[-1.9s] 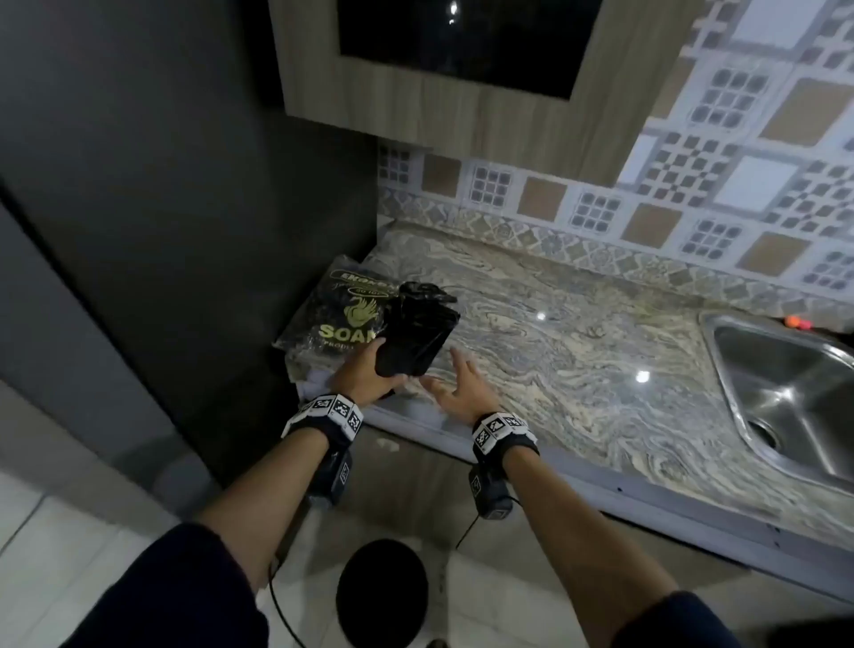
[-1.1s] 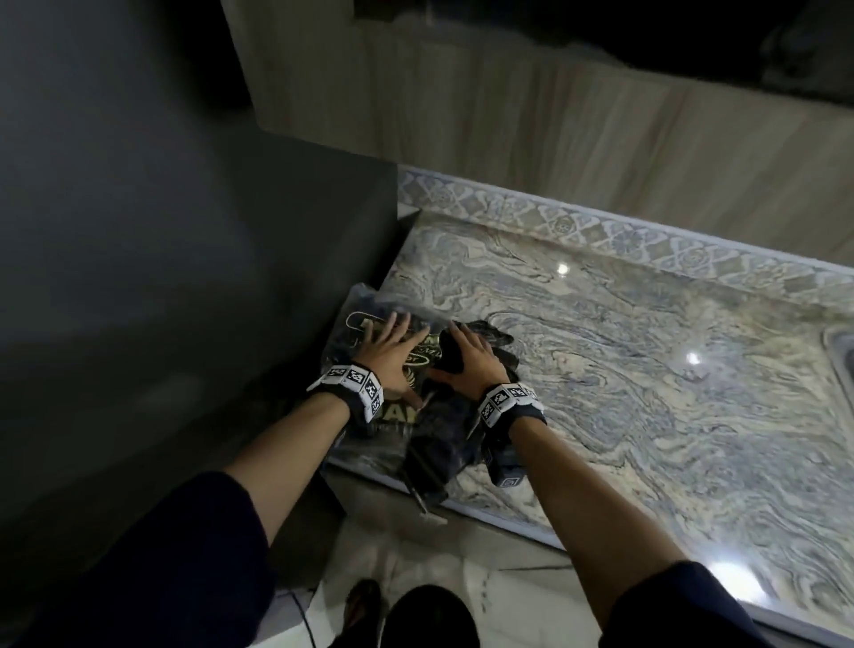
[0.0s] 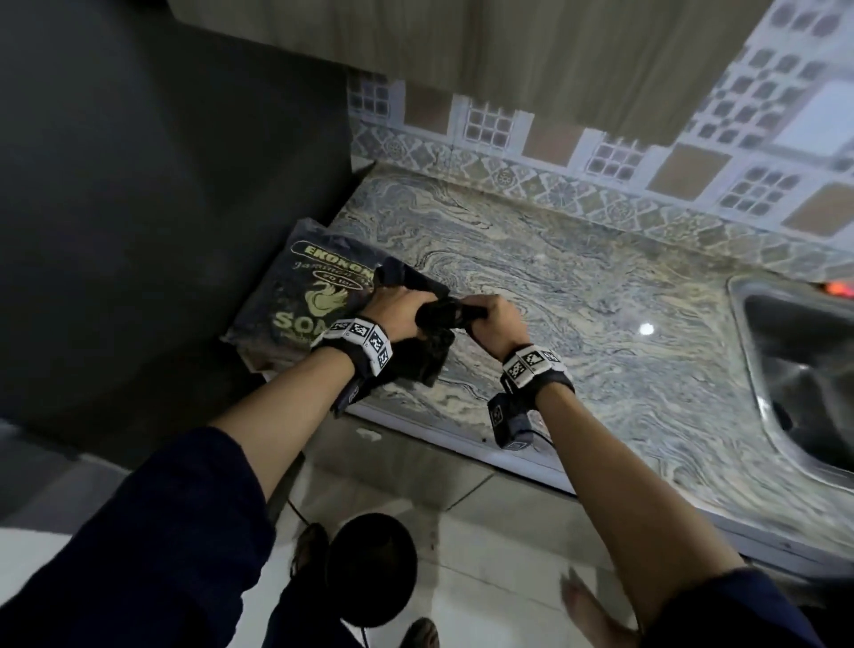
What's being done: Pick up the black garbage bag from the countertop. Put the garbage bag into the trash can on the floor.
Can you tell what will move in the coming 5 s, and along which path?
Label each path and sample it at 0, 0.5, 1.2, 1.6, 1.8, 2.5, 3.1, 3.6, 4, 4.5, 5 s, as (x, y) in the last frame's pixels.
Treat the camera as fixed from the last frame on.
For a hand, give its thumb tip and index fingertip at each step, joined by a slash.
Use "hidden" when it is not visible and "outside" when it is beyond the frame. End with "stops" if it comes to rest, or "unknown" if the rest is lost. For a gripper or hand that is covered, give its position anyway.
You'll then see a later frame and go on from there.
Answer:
black garbage bag: (434, 327) (421, 327) (223, 433) (203, 507) (254, 530) (329, 595) (346, 551) (372, 523) (376, 536) (381, 533) (372, 533)
left hand: (427, 334)/(436, 304) (415, 326)/(399, 326) (179, 424)/(188, 410) (166, 466)/(180, 375) (233, 499)/(238, 368) (294, 472)/(323, 492) (337, 507)/(347, 469) (362, 522)/(367, 499) (344, 542)/(351, 531) (369, 519)/(383, 504) (360, 511)/(362, 506)
right hand: (476, 326)/(457, 320) (439, 324)/(451, 275) (258, 440)/(258, 387) (198, 478)/(226, 433) (235, 482)/(273, 374) (438, 436)/(372, 457) (383, 494)/(368, 477) (393, 519)/(386, 512) (407, 548)/(401, 526) (397, 513)/(399, 507) (382, 521)/(392, 513)

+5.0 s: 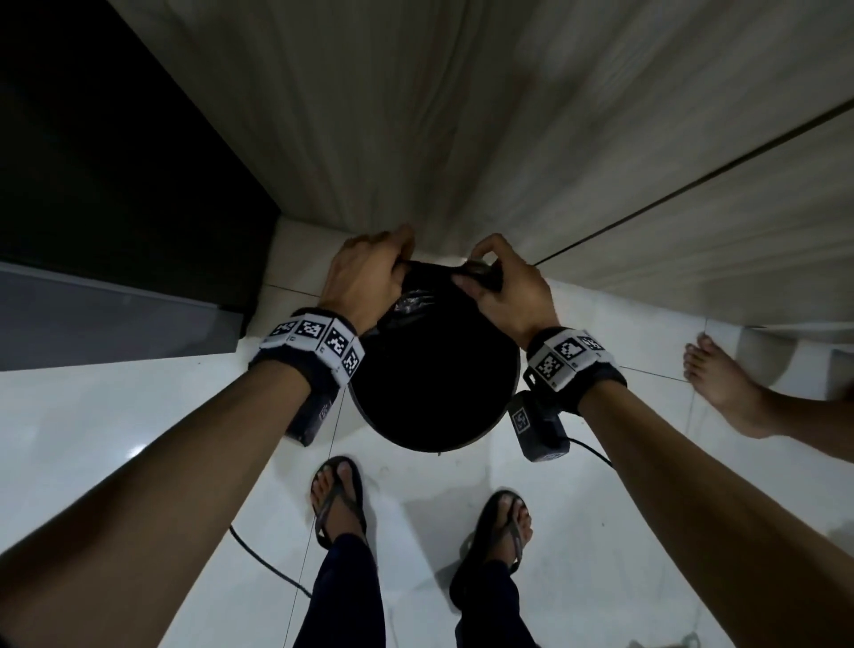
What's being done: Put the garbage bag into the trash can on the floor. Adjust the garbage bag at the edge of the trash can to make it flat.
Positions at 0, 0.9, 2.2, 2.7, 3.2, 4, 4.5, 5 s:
black garbage bag: (434, 305) (448, 318) (438, 325) (434, 334) (437, 358) (438, 373) (435, 363) (433, 374)
round black trash can: (434, 366) (434, 366) (434, 366) (430, 368) (436, 373) (439, 390) (435, 381) (433, 394)
left hand: (402, 264)/(404, 254) (425, 317)/(428, 298) (408, 300)/(401, 239) (409, 339)/(404, 264) (403, 394)/(371, 295) (401, 452)/(340, 346) (365, 407)/(334, 348) (396, 403)/(353, 330)
right hand: (454, 278)/(473, 262) (498, 297)/(479, 290) (477, 272)/(486, 248) (465, 321)/(470, 270) (486, 380)/(512, 308) (517, 431)/(524, 379) (521, 414)/(532, 377) (482, 379)/(525, 337)

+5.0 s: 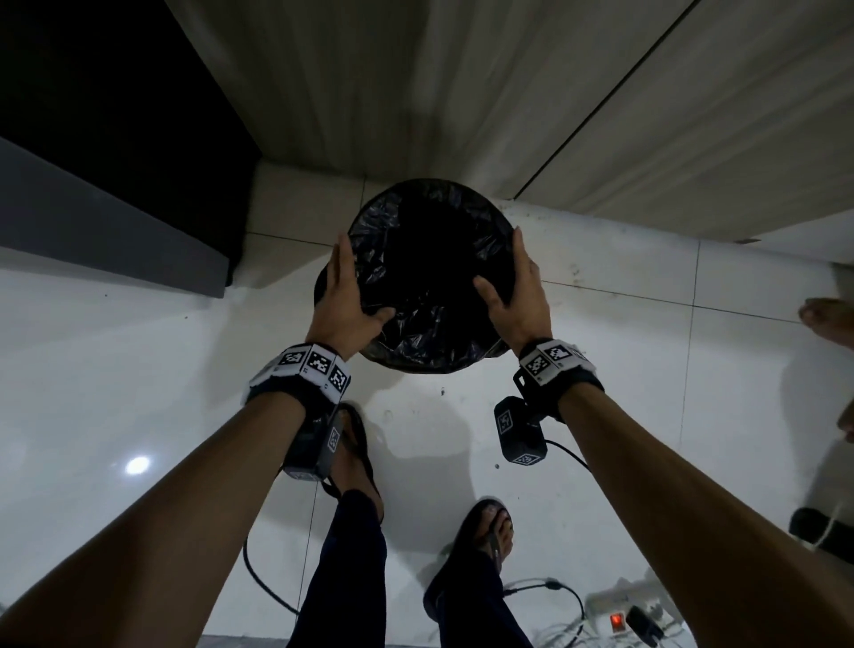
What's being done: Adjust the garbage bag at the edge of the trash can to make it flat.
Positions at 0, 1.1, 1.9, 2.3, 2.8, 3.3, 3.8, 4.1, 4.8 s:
black garbage bag: (430, 274) (432, 273) (429, 284) (430, 288) (430, 287) (428, 271) (428, 260) (429, 251) (423, 229)
round black trash can: (431, 277) (430, 271) (431, 291) (431, 297) (431, 296) (429, 278) (430, 263) (428, 256) (421, 232)
left hand: (394, 307)/(342, 231) (368, 249)/(387, 178) (393, 323)/(344, 254) (420, 341)/(339, 289) (439, 350)/(336, 309) (402, 320)/(350, 295) (439, 332)/(334, 287) (414, 309)/(329, 260) (342, 171)/(353, 185)
right hand: (480, 275)/(521, 228) (499, 238)/(499, 193) (484, 302)/(529, 246) (467, 323)/(534, 270) (460, 343)/(533, 290) (478, 321)/(518, 289) (460, 330)/(531, 274) (470, 312)/(530, 257) (496, 185)/(513, 156)

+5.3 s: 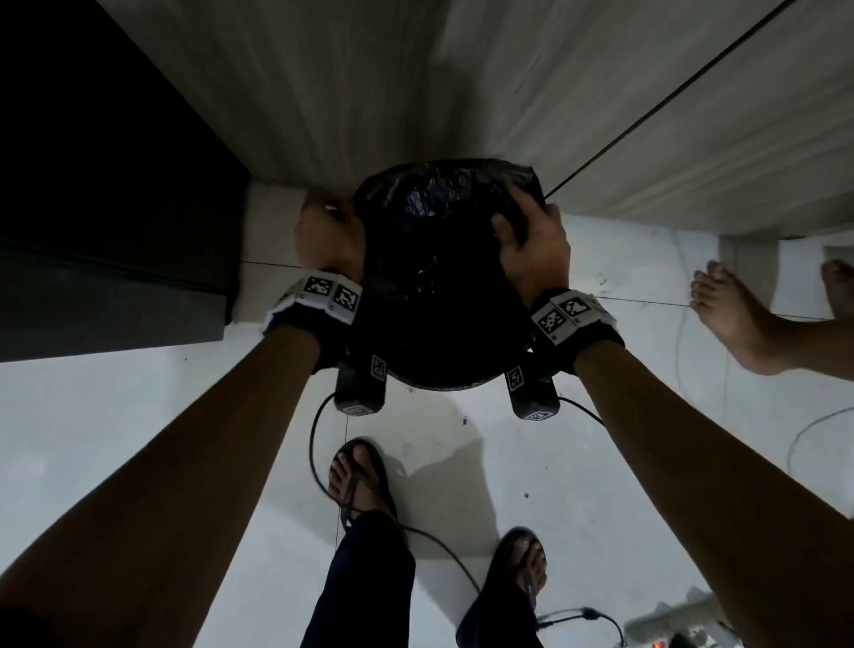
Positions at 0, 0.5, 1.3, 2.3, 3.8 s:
black garbage bag: (443, 267) (439, 263) (435, 277) (439, 298) (344, 228)
round black trash can: (443, 281) (439, 277) (435, 289) (439, 305) (345, 232)
left hand: (338, 201)/(347, 209) (376, 202)/(371, 203) (401, 223)/(399, 152) (372, 262)/(364, 207) (272, 303)/(241, 248)
right hand: (500, 217)/(511, 182) (488, 204)/(488, 164) (465, 213)/(450, 160) (498, 256)/(504, 207) (443, 287)/(453, 208)

